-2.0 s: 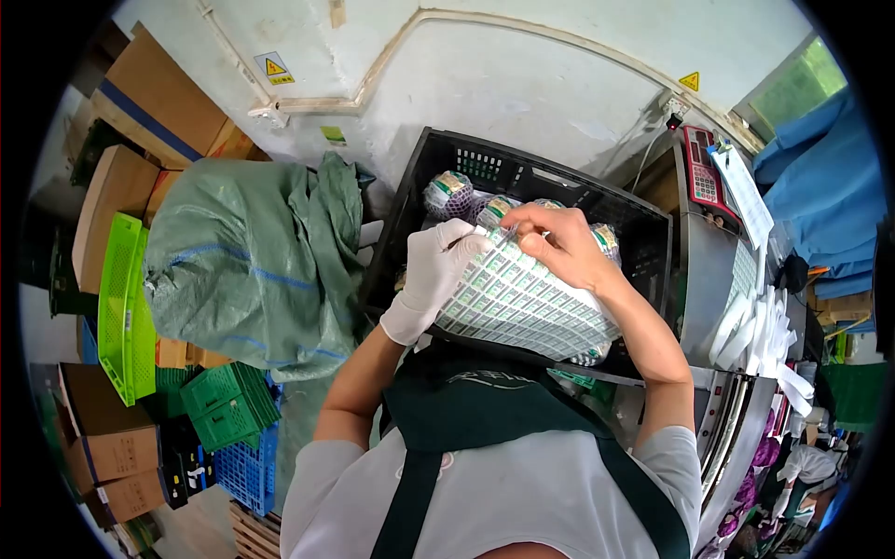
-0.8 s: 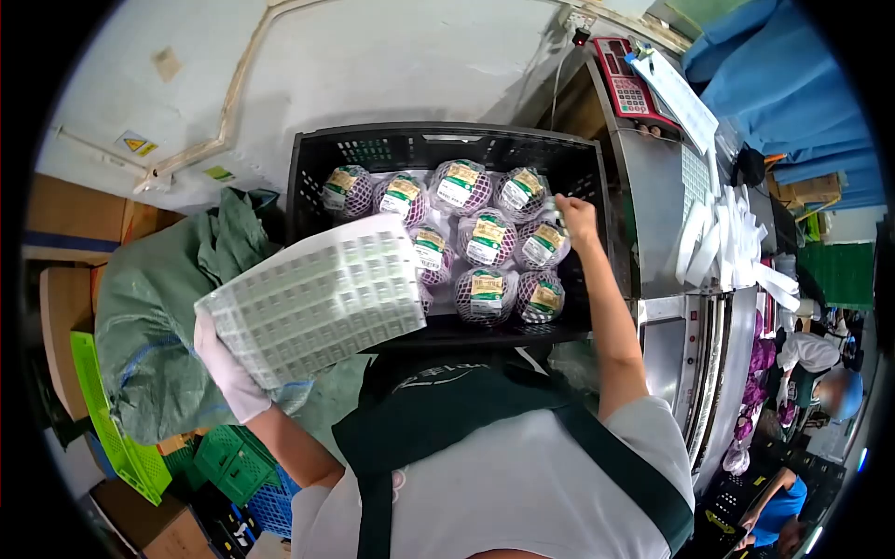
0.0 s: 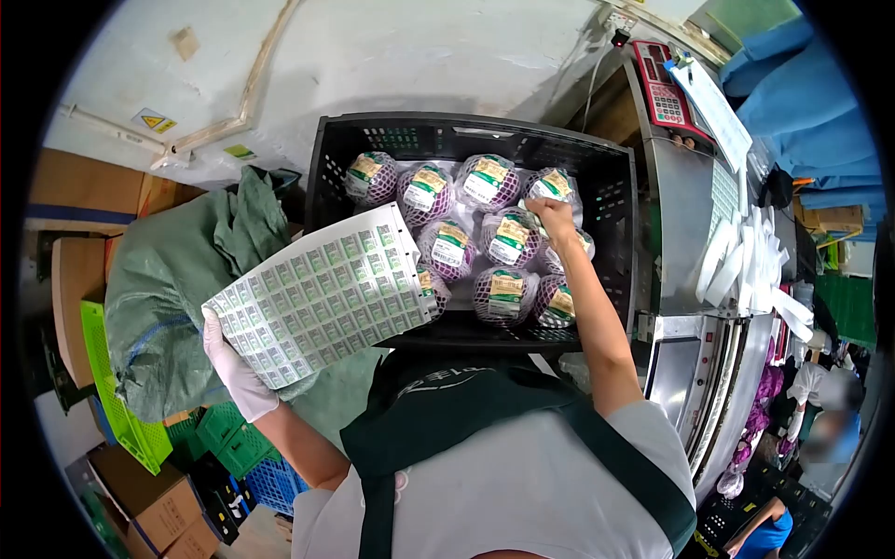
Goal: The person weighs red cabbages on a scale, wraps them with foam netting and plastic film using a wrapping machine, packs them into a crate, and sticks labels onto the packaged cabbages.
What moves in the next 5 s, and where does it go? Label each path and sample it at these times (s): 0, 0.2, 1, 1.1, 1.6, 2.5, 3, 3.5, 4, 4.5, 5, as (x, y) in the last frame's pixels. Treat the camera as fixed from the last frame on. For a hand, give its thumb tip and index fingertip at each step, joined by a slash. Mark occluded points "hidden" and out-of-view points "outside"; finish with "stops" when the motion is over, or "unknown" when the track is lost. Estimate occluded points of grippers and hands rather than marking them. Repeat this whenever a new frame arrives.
sheet of green and white labels: (322, 296) (313, 304) (291, 319) (289, 318) (277, 328) (270, 341) (270, 342) (303, 325) (354, 313) (368, 312) (358, 333)
small strip of labels: (530, 214) (515, 197) (454, 197) (453, 200) (407, 181) (392, 212) (391, 232) hidden hidden hidden hidden
left hand: (207, 308)/(229, 300) (200, 319)/(224, 305) (196, 342)/(213, 331) (196, 344)/(212, 334) (193, 355)/(208, 345) (192, 370)/(205, 359) (191, 366)/(204, 356) (216, 315)/(228, 312) (344, 296)/(336, 257) (360, 284)/(360, 265) (352, 287)/(349, 277)
right hand: (528, 202)/(527, 203) (506, 184)/(507, 185) (440, 184)/(447, 181) (441, 186)/(451, 184) (401, 174)/(409, 168) (384, 205)/(391, 200) (392, 235)/(396, 222) (362, 257)/(361, 226) (404, 251)/(416, 246) (435, 254)/(446, 249) (438, 256)/(448, 251)

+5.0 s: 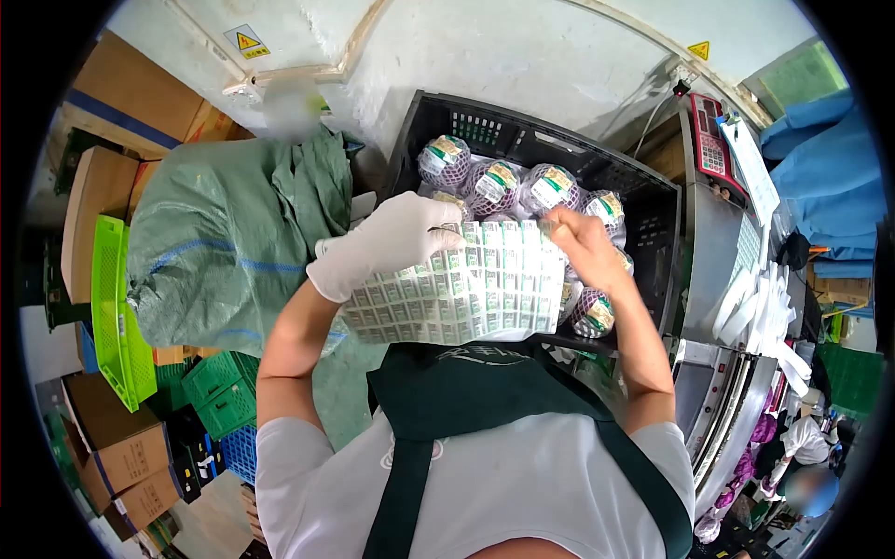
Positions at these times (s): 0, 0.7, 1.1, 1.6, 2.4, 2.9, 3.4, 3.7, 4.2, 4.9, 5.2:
sheet of green and white labels: (447, 284) (434, 298) (364, 274) (370, 277) (407, 276) (420, 278) (424, 289) (434, 289) (497, 305) (502, 296) (504, 291)
small strip of labels: (529, 226) (547, 258) (534, 256) (536, 266) (590, 279) (620, 281) (614, 313) (606, 317) hidden hidden hidden
left hand: (456, 236)/(452, 228) (441, 253)/(431, 245) (336, 241)/(334, 244) (340, 245)/(334, 248) (371, 236)/(364, 241) (387, 239)/(382, 244) (391, 251)/(385, 254) (400, 249)/(394, 252) (489, 272)/(485, 267) (464, 249)/(465, 245) (467, 252)/(470, 242)
right hand: (547, 224)/(546, 227) (526, 226)/(533, 225) (532, 243)/(533, 249) (535, 252)/(540, 259) (588, 263)/(599, 267) (621, 271)/(628, 269) (615, 318)/(619, 306) (605, 327)/(613, 317) (588, 292)/(595, 261) (555, 272)/(572, 275) (549, 279)/(551, 269)

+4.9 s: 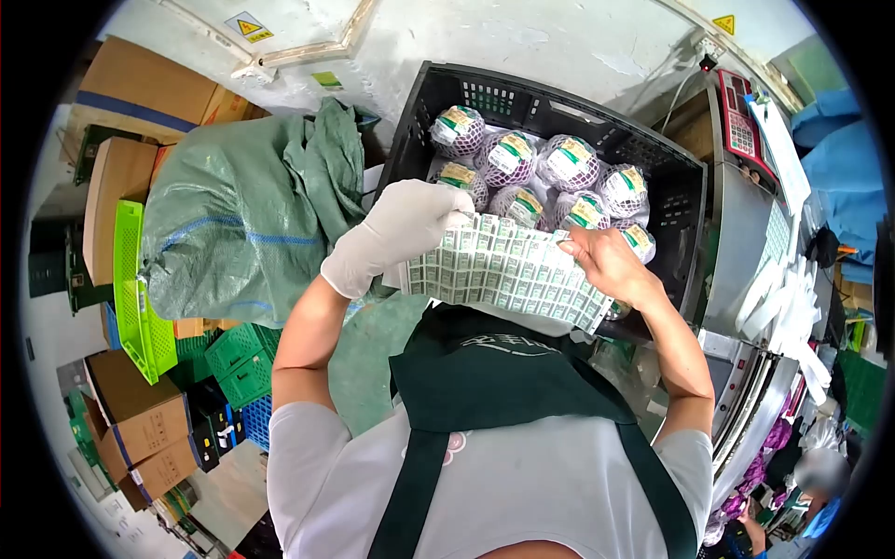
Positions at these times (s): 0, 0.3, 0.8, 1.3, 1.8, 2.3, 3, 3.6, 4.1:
sheet of green and white labels: (501, 270) (502, 265) (514, 271) (504, 284) (402, 211) (355, 219) (335, 230) (319, 234) (330, 230)
small strip of labels: hidden hidden (527, 226) (511, 232) (600, 246) (587, 296) (507, 259) (428, 229) hidden
left hand: (459, 219)/(462, 215) (462, 222)/(466, 212) (486, 230)/(483, 220) (483, 236)/(482, 224) (340, 196)/(340, 197) (281, 228)/(284, 224) (268, 248)/(269, 244) (257, 259)/(258, 253) (264, 246)/(265, 244)
right hand: (560, 247)/(579, 250) (552, 253)/(557, 244) (555, 236)/(562, 235) (524, 244)/(538, 225) (598, 235)/(600, 243) (577, 284)/(587, 287) (498, 246)/(512, 245) (430, 239)/(433, 229) (442, 214)/(446, 201)

